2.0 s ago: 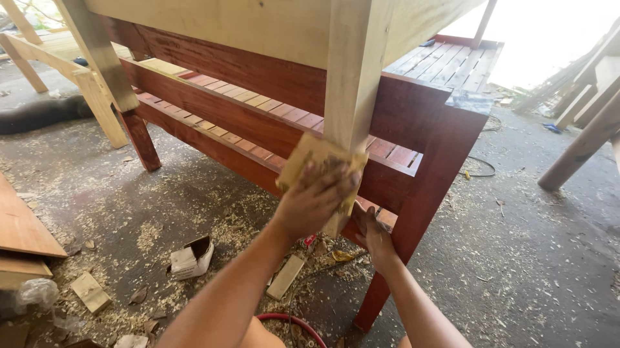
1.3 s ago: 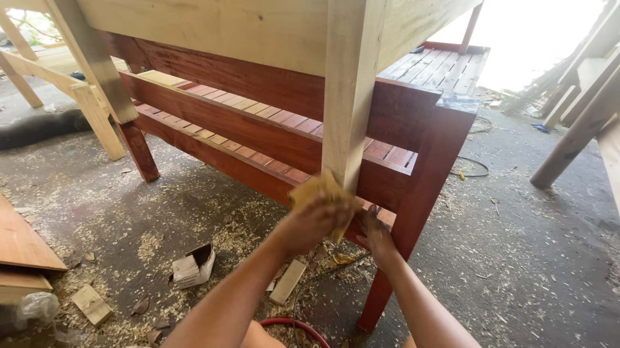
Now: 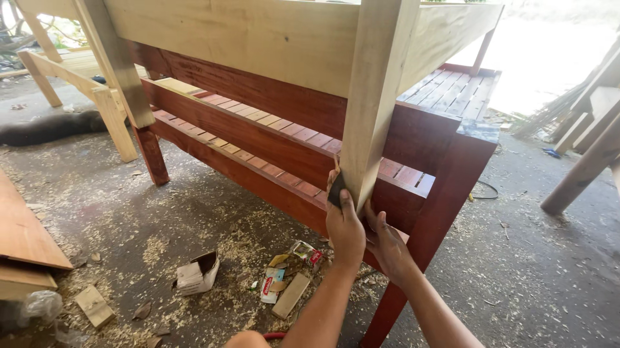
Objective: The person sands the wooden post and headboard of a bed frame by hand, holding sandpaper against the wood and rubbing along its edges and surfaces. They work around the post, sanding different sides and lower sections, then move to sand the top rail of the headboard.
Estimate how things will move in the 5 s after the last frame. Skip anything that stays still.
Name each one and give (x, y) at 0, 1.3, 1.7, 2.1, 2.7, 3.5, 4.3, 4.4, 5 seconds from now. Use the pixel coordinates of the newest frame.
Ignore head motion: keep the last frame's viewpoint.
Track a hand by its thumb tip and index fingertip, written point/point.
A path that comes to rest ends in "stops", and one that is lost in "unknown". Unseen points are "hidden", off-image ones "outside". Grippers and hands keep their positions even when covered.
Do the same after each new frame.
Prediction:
sandpaper sheet with tan backing: (337, 189) (326, 181) (334, 150) (335, 153) (331, 201) (337, 185) (335, 206) (330, 218) (334, 206)
left hand: (344, 208)/(335, 188) (331, 193)/(343, 205) (334, 165)/(349, 174) (337, 161)/(355, 174) (337, 179)/(356, 184) (346, 184)/(352, 174) (338, 209)/(348, 200) (339, 215)/(348, 211) (342, 219)/(350, 214)
right hand: (386, 212)/(368, 204) (375, 216)/(368, 204) (366, 216)/(367, 208) (367, 207)/(360, 205) (349, 199)/(384, 176) (351, 204)/(382, 174) (344, 217)/(378, 186) (344, 218)/(371, 193) (346, 217)/(380, 186)

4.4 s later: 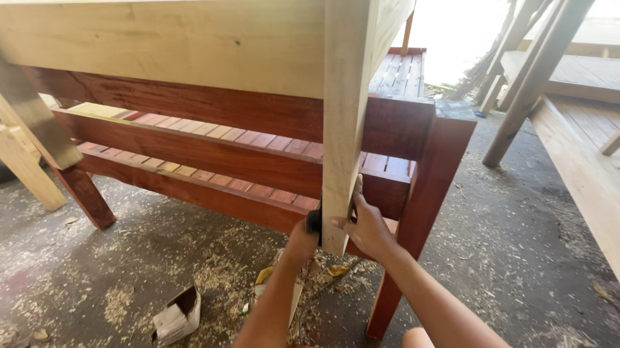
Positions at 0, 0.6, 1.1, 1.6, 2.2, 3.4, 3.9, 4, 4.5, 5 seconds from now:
sandpaper sheet with tan backing: (314, 221) (315, 208) (310, 201) (305, 167) (301, 132) (307, 164) (303, 120) (303, 149) (308, 192) (311, 220)
left hand: (323, 216)/(330, 210) (327, 219)/(333, 212) (324, 187)/(326, 174) (315, 158)/(319, 150) (316, 138)/(332, 146) (316, 166)/(326, 175) (309, 137)/(325, 147) (311, 153)/(321, 155) (314, 177)/(319, 173) (316, 208)/(321, 207)
right hand: (331, 219)/(350, 187) (333, 218)/(358, 179) (335, 220)/(352, 188) (339, 193)/(359, 158) (339, 166)/(363, 120) (341, 169)/(361, 123) stops

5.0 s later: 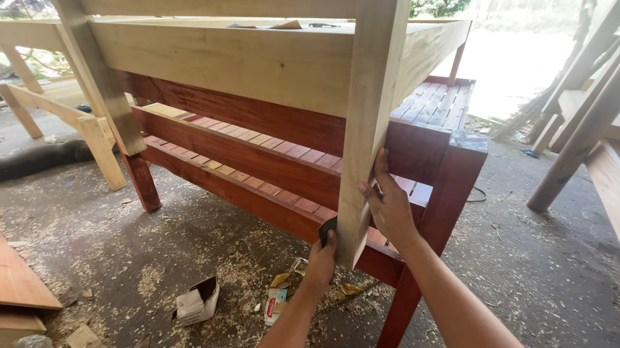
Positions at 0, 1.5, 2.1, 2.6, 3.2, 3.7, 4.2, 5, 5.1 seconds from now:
sandpaper sheet with tan backing: (327, 230) (346, 217) (346, 195) (341, 242) (353, 277) (329, 260) (351, 269) stops
left hand: (333, 219)/(340, 220) (359, 219)/(342, 196) (360, 218)/(341, 200) (356, 235)/(343, 219) (354, 274)/(368, 275) (327, 248)/(335, 246) (328, 253)/(342, 254) (326, 248)/(342, 241) (325, 255)/(338, 253)
right hand: (361, 184)/(384, 147) (376, 196)/(371, 173) (375, 202)/(368, 179) (375, 201)/(366, 179) (372, 205)/(366, 181) (366, 205)/(364, 179) stops

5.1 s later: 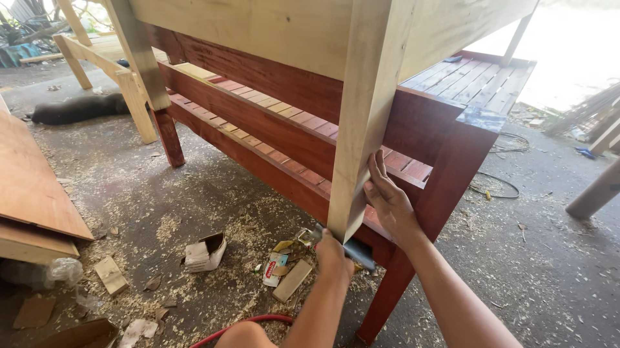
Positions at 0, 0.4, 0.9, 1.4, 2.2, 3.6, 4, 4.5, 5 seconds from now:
sandpaper sheet with tan backing: (349, 249) (327, 234) (335, 234) (324, 225) (322, 209) (335, 218) (330, 195) (319, 207) (323, 208)
left hand: (322, 227)/(337, 228) (325, 224)/(330, 229) (332, 218)/(335, 219) (334, 225)/(343, 225) (332, 210)/(336, 205) (350, 216)/(335, 204) (343, 195)/(327, 180) (321, 200)/(322, 214) (328, 208)/(335, 218)
right hand: (365, 184)/(370, 155) (367, 184)/(371, 157) (364, 193)/(370, 164) (361, 221)/(360, 186) (361, 227)/(358, 185) (373, 214)/(356, 181) (368, 217)/(354, 181) stops

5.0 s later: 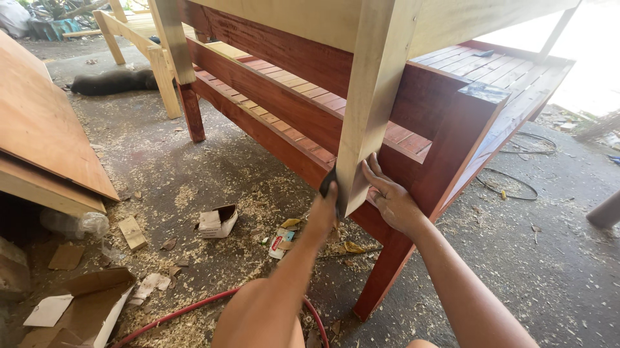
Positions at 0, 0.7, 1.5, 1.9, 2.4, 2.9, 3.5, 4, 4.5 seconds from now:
sandpaper sheet with tan backing: (329, 184) (336, 204) (331, 190) (335, 201) (345, 193) (349, 172) (355, 135) (358, 96) (354, 133)
left hand: (334, 182)/(340, 194) (346, 202)/(336, 194) (339, 184)/(341, 177) (346, 201)/(339, 195) (366, 202)/(348, 180) (371, 187)/(360, 162) (373, 162)/(370, 131) (382, 121)/(378, 93) (361, 155)/(360, 132)
right hand: (372, 193)/(361, 159) (370, 194)/(361, 161) (373, 193)/(362, 162) (373, 194)/(363, 162) (383, 176)/(383, 156) (401, 170)/(391, 156) (395, 190)/(385, 160) (368, 173)/(383, 134) (403, 122)/(394, 110)

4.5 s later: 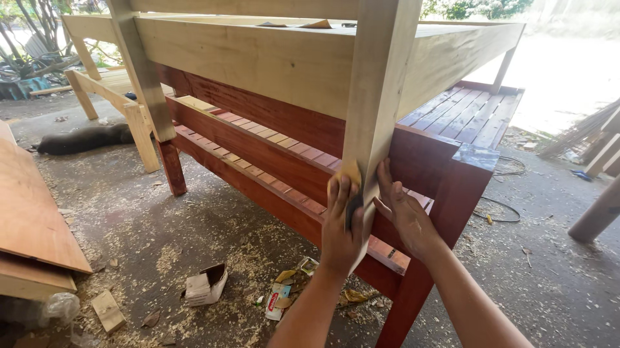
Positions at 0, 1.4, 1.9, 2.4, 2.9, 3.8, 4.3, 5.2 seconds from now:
sandpaper sheet with tan backing: (349, 190) (351, 181) (345, 216) (347, 198) (350, 183) (357, 139) (356, 154) (354, 131)
left hand: (359, 212)/(354, 188) (365, 202)/(365, 176) (350, 222)/(347, 195) (366, 209)/(358, 180) (368, 192)/(362, 162) (382, 146)/(377, 113) (377, 172)/(373, 133) (379, 159)/(384, 130)
right hand: (399, 182)/(385, 164) (400, 179)/(381, 159) (389, 185)/(380, 163) (384, 183)/(380, 164) (403, 116)/(394, 103) (401, 120)/(393, 104) (428, 105)/(397, 100) (419, 134)/(427, 110)

